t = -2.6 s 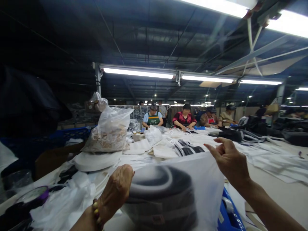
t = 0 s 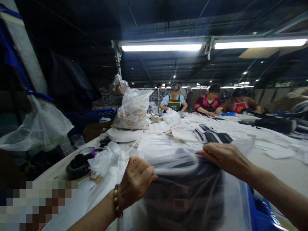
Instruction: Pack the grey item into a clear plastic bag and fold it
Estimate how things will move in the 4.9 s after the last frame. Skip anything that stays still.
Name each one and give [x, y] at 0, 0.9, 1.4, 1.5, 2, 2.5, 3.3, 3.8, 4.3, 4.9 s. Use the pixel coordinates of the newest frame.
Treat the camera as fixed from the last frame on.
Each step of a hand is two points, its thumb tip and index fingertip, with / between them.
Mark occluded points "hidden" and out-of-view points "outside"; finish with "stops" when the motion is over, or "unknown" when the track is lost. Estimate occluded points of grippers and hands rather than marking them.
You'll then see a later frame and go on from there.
clear plastic bag containing folded grey item: [183, 192] [182, 191] [183, 189] [182, 189] [182, 181] [174, 181] [179, 196] [180, 184] [176, 196] [202, 195]
left hand: [156, 173]/[155, 172] [155, 158]/[158, 148] [151, 143]/[153, 147] [152, 142]/[153, 146] [161, 153]/[146, 156] [158, 147]/[147, 150] unknown
right hand: [200, 154]/[210, 158] [201, 154]/[207, 156] [208, 152]/[212, 155] [208, 152]/[214, 155] [208, 153]/[215, 155] [198, 149]/[201, 151] [208, 178]/[204, 166] [194, 150]/[206, 151] [205, 167]/[210, 174] [224, 188]/[215, 189]

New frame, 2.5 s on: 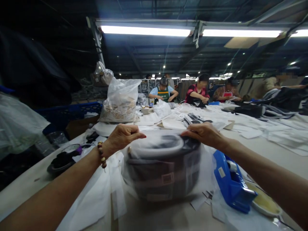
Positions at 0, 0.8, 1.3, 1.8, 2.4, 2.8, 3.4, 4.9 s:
clear plastic bag containing folded grey item: [163, 167] [167, 179] [169, 169] [164, 179] [187, 175] [179, 180] [173, 181] [166, 152]
right hand: [184, 134]/[187, 137] [193, 160]/[190, 150] [181, 137]/[192, 137] [190, 150]/[194, 156] [206, 166]/[199, 169] [191, 155]/[191, 160] [188, 147]/[189, 152] [188, 157]/[185, 160]

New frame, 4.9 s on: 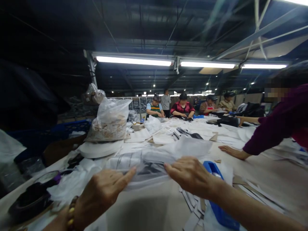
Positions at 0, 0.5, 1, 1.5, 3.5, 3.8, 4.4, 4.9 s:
clear plastic bag containing folded grey item: [149, 167] [144, 196] [147, 194] [148, 196] [144, 197] [144, 195] [141, 195] [140, 193]
left hand: [123, 177]/[137, 171] outside outside outside [153, 215]/[152, 228] [154, 216]/[152, 224] [154, 216]/[154, 223] outside
right hand: [169, 170]/[167, 173] outside unknown

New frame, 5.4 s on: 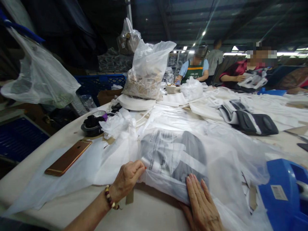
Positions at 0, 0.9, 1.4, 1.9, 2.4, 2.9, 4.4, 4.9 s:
left hand: [143, 166]/[141, 174] [124, 174]/[128, 169] [124, 169]/[130, 170] [145, 174]/[143, 172] [146, 177]/[147, 177] [150, 174]/[148, 174] unknown
right hand: [184, 199]/[188, 181] [187, 201]/[188, 183] [187, 201]/[187, 184] [191, 200]/[188, 183] [193, 201]/[188, 182] [195, 202]/[189, 183] outside outside

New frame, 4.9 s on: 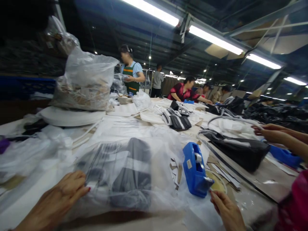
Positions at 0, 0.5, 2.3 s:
right hand: [212, 194]/[211, 197] [107, 217]/[109, 227] [142, 150]/[146, 152]

